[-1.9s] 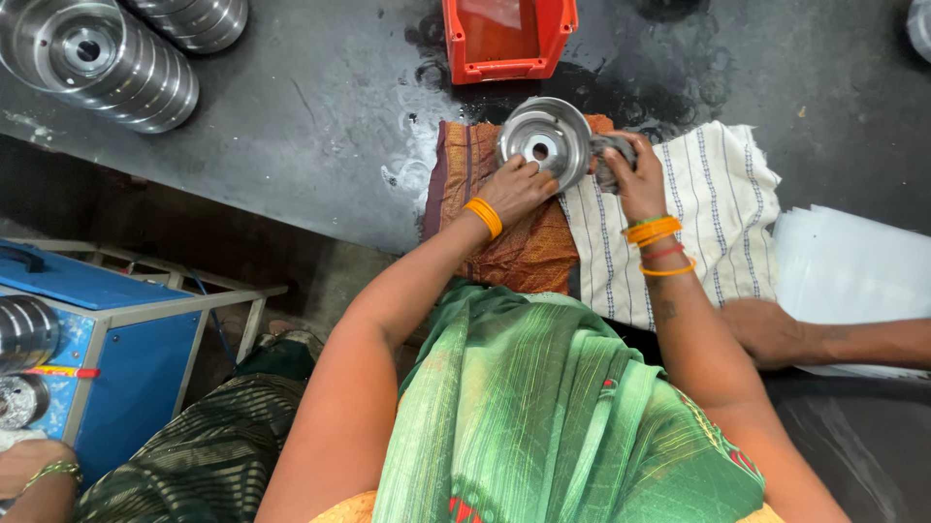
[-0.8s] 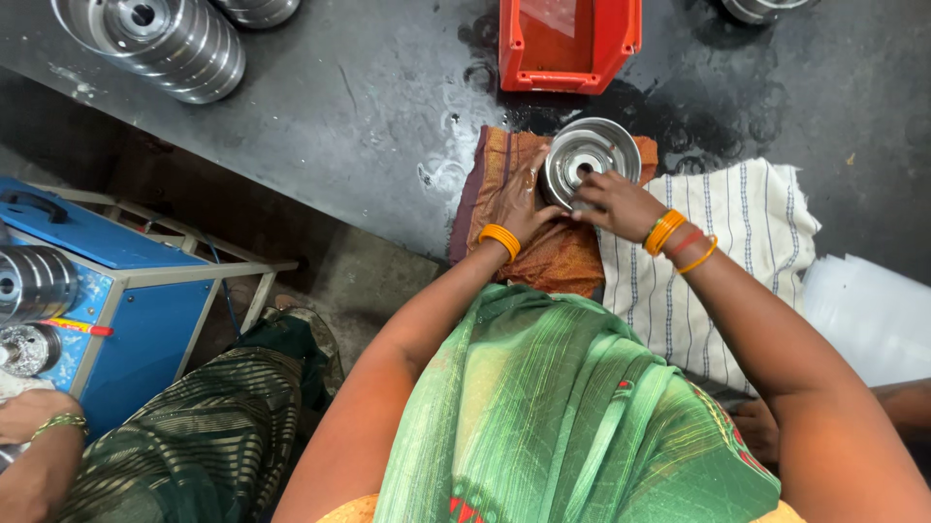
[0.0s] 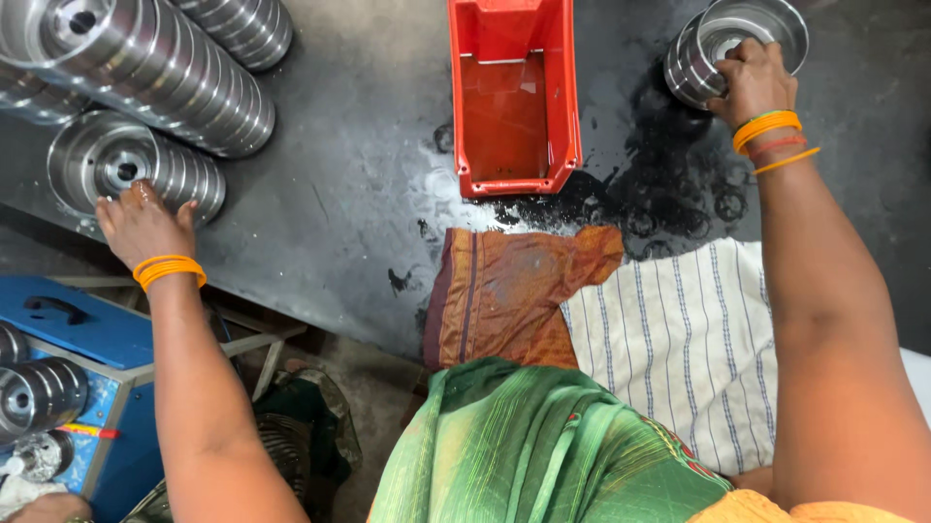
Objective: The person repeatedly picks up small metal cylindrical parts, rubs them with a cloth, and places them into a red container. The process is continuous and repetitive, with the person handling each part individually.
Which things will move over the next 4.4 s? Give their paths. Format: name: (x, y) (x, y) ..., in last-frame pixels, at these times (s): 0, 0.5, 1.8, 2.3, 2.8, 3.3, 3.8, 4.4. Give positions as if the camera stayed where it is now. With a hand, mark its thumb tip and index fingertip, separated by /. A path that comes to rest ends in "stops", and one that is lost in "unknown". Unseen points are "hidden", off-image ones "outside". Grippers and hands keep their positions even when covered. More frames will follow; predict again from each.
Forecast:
small grey wiping rag: (732, 61) (758, 133) (567, 247) (527, 268) (549, 268) (592, 302) (535, 264) (538, 262)
shiny steel cylindrical part: (105, 164) (222, 201) (538, 271) (525, 273) (526, 260) (549, 260) (544, 259) (549, 245)
left hand: (192, 208)/(141, 186) (253, 240)/(234, 226) (520, 258)/(514, 276) (502, 233)/(523, 239) (485, 243)/(504, 238) (555, 294)/(548, 271) (535, 311)/(510, 277) (527, 291)/(510, 256)
right hand: (708, 110)/(715, 75) (751, 117)/(756, 115) (570, 229)/(556, 229) (523, 269)/(516, 260) (546, 274)/(548, 258) (587, 288)/(579, 281) (546, 270)/(535, 249) (539, 284)/(530, 271)

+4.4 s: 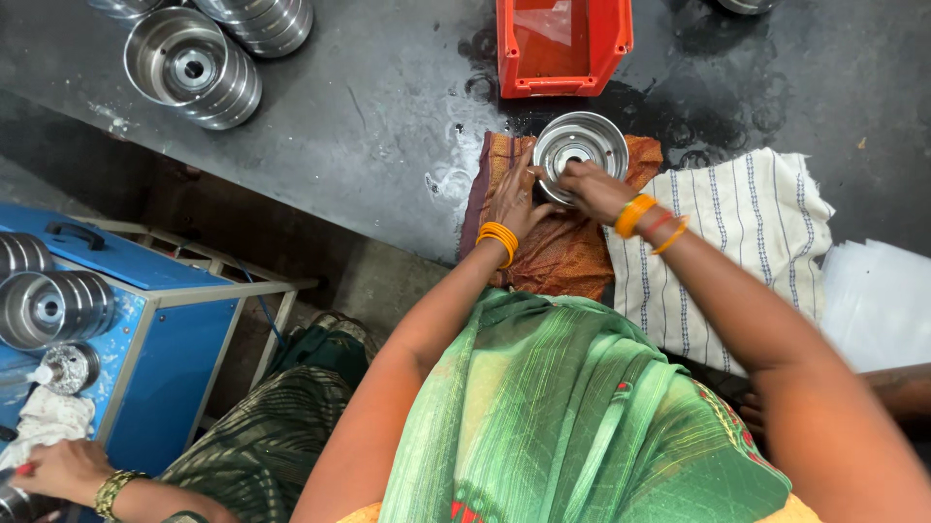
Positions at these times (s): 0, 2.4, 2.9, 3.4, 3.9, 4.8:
small grey wiping rag: (567, 177) outside (598, 168) (571, 176) (597, 158) (584, 177)
shiny steel cylindrical part: (176, 57) (277, 68) (587, 186) (565, 187) (547, 178) (557, 174)
left hand: (554, 209)/(540, 170) (315, 101)/(293, 90) (565, 163)/(571, 184) (529, 167)/(540, 185) (488, 157)/(505, 154) (512, 147)/(532, 151)
right hand: (567, 200)/(558, 188) outside (576, 155)/(589, 147) (574, 164)/(578, 159) (594, 157)/(587, 150) (569, 184)/(585, 164)

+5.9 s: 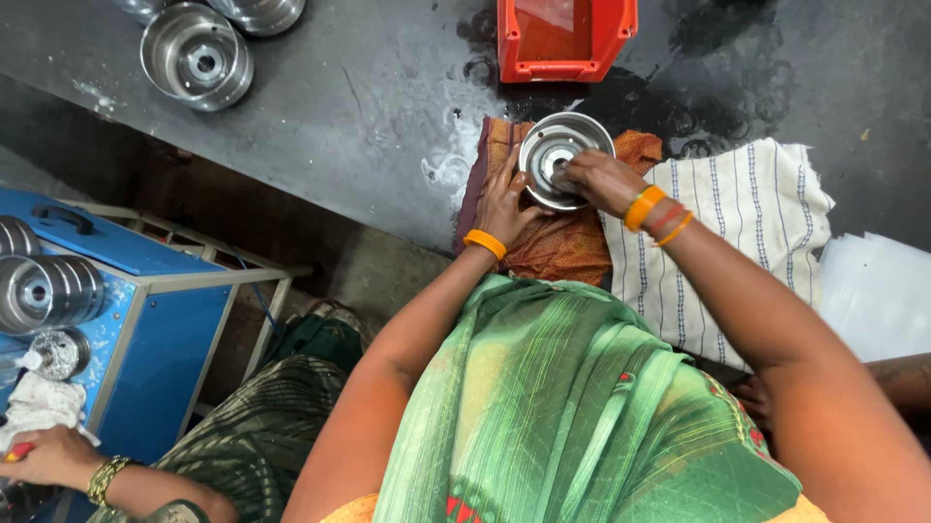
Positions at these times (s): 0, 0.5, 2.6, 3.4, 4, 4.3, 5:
small grey wiping rag: (566, 177) (555, 189) hidden (619, 70) (631, 128) (617, 138) (572, 126)
shiny steel cylindrical part: (196, 57) (196, 57) (221, 36) (546, 148) (578, 175) (583, 177) (559, 167)
left hand: (545, 212)/(531, 174) (541, 211)/(531, 184) (263, 74)/(231, 64) (514, 106)/(527, 135) (524, 174)/(537, 186) (562, 169)/(555, 193) (526, 139)/(536, 136)
right hand: (575, 185)/(563, 171) (569, 196)/(556, 188) unknown

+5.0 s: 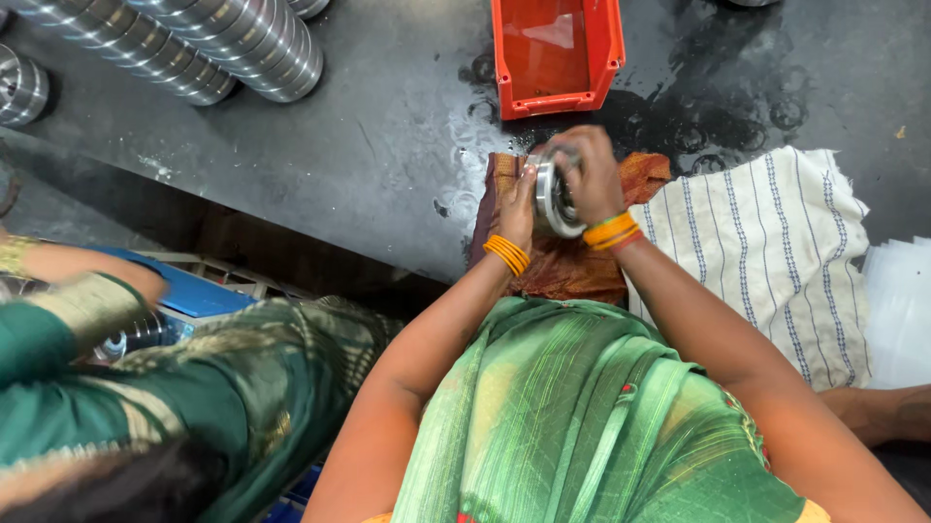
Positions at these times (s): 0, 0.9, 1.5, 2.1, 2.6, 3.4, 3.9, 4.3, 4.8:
small grey wiping rag: (564, 157) (632, 197) (558, 196) (561, 208) (586, 148) (596, 206) (736, 88) (780, 107) (586, 168)
shiny steel cylindrical part: (557, 196) (553, 175) (560, 183) (566, 175) (573, 177) (589, 174) (739, 69) (736, 49) (736, 49)
shiny steel cylindrical part: hidden hidden hidden hidden hidden hidden outside outside (571, 188)
left hand: (526, 172)/(538, 167) (568, 219)/(562, 207) (557, 235)/(529, 197) (553, 228)/(526, 190) (557, 230)/(540, 199) (566, 197)/(555, 149) (200, 23)/outside (202, 29)/(142, 10) (549, 157)/(572, 181)
right hand: (562, 166)/(561, 152) (623, 182)/(618, 178) (572, 208)/(557, 193) (561, 223)/(549, 210) (604, 172)/(583, 168) (591, 231)/(587, 203) (713, 133)/(716, 99) (749, 93)/(756, 87) (581, 165)/(585, 150)

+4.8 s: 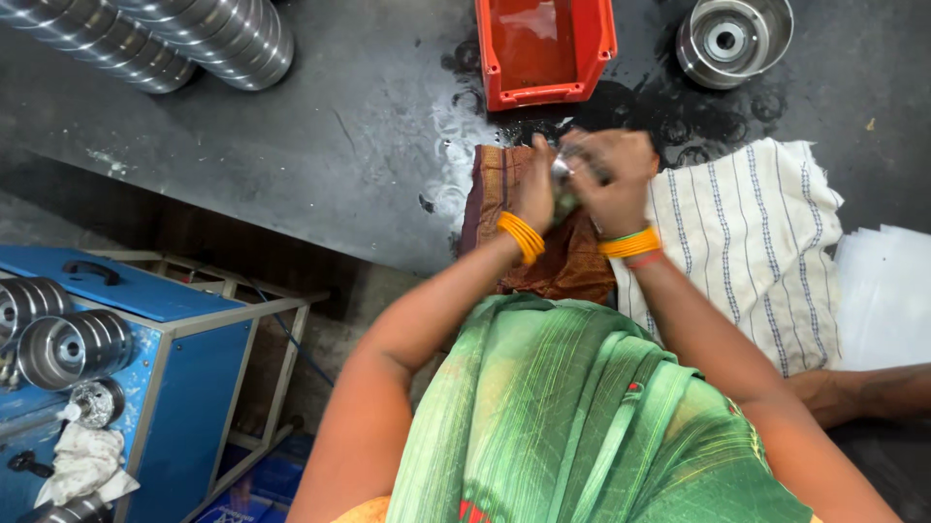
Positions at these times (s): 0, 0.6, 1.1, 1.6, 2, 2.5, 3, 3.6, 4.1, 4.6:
small grey wiping rag: (585, 163) (568, 178) (590, 161) (568, 145) (569, 191) (603, 202) (562, 186) (578, 190) (565, 202) (577, 149)
shiny steel cylindrical part: (564, 180) (549, 197) (547, 202) (550, 189) (547, 188) (558, 168) (564, 184) stops
left hand: (545, 149)/(566, 174) (527, 202)/(534, 220) (506, 172)/(515, 183) (514, 165)/(528, 164) (517, 165)/(521, 159) (567, 198)/(557, 178) (555, 238)/(529, 189) (554, 237)/(530, 195) stops
right hand: (579, 160)/(584, 144) (559, 172)/(561, 160) (591, 152)/(574, 155) (562, 154)/(561, 141) (551, 198)/(569, 177) (603, 189)/(597, 179) (578, 197)/(563, 179) (589, 202)/(578, 190) (573, 223)/(559, 215) (580, 183)/(579, 170)

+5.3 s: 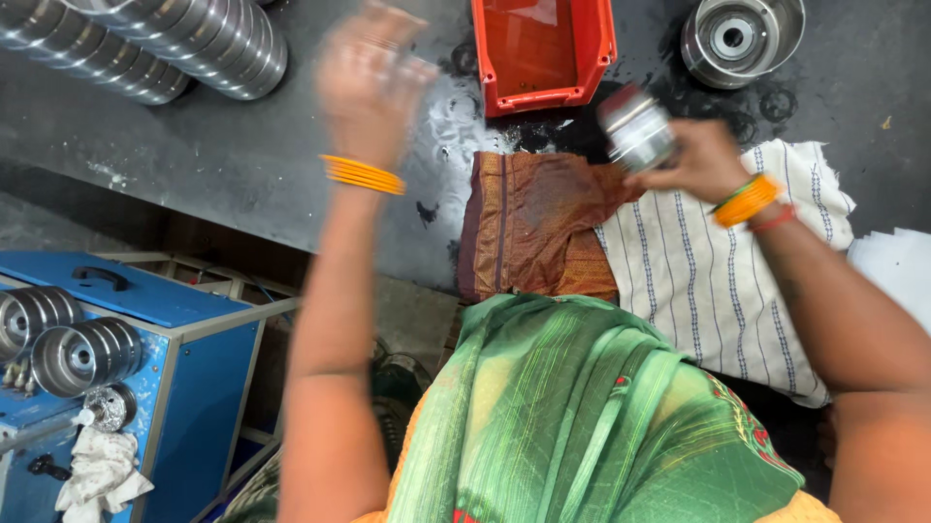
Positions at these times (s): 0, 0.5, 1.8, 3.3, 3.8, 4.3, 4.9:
small grey wiping rag: hidden hidden (584, 171) (563, 128) (578, 182) (574, 200) (595, 185)
shiny steel cylindrical part: (637, 129) (777, 9) (756, 56) stops
shiny steel cylindrical part: hidden outside (560, 206) (545, 186) (544, 190) (546, 192) (555, 188)
left hand: (415, 72)/(386, 35) (197, 32)/outside (533, 190)/(544, 195) (511, 165)/(519, 159) (505, 173)/(515, 167) (523, 174)/(530, 166) (561, 243)/(556, 226)
right hand: (634, 183)/(642, 150) (733, 89)/(743, 60) (563, 166)/(569, 162) (562, 136)/(560, 127) (587, 168)/(586, 169) (555, 212)/(571, 191) (597, 180)/(594, 177)

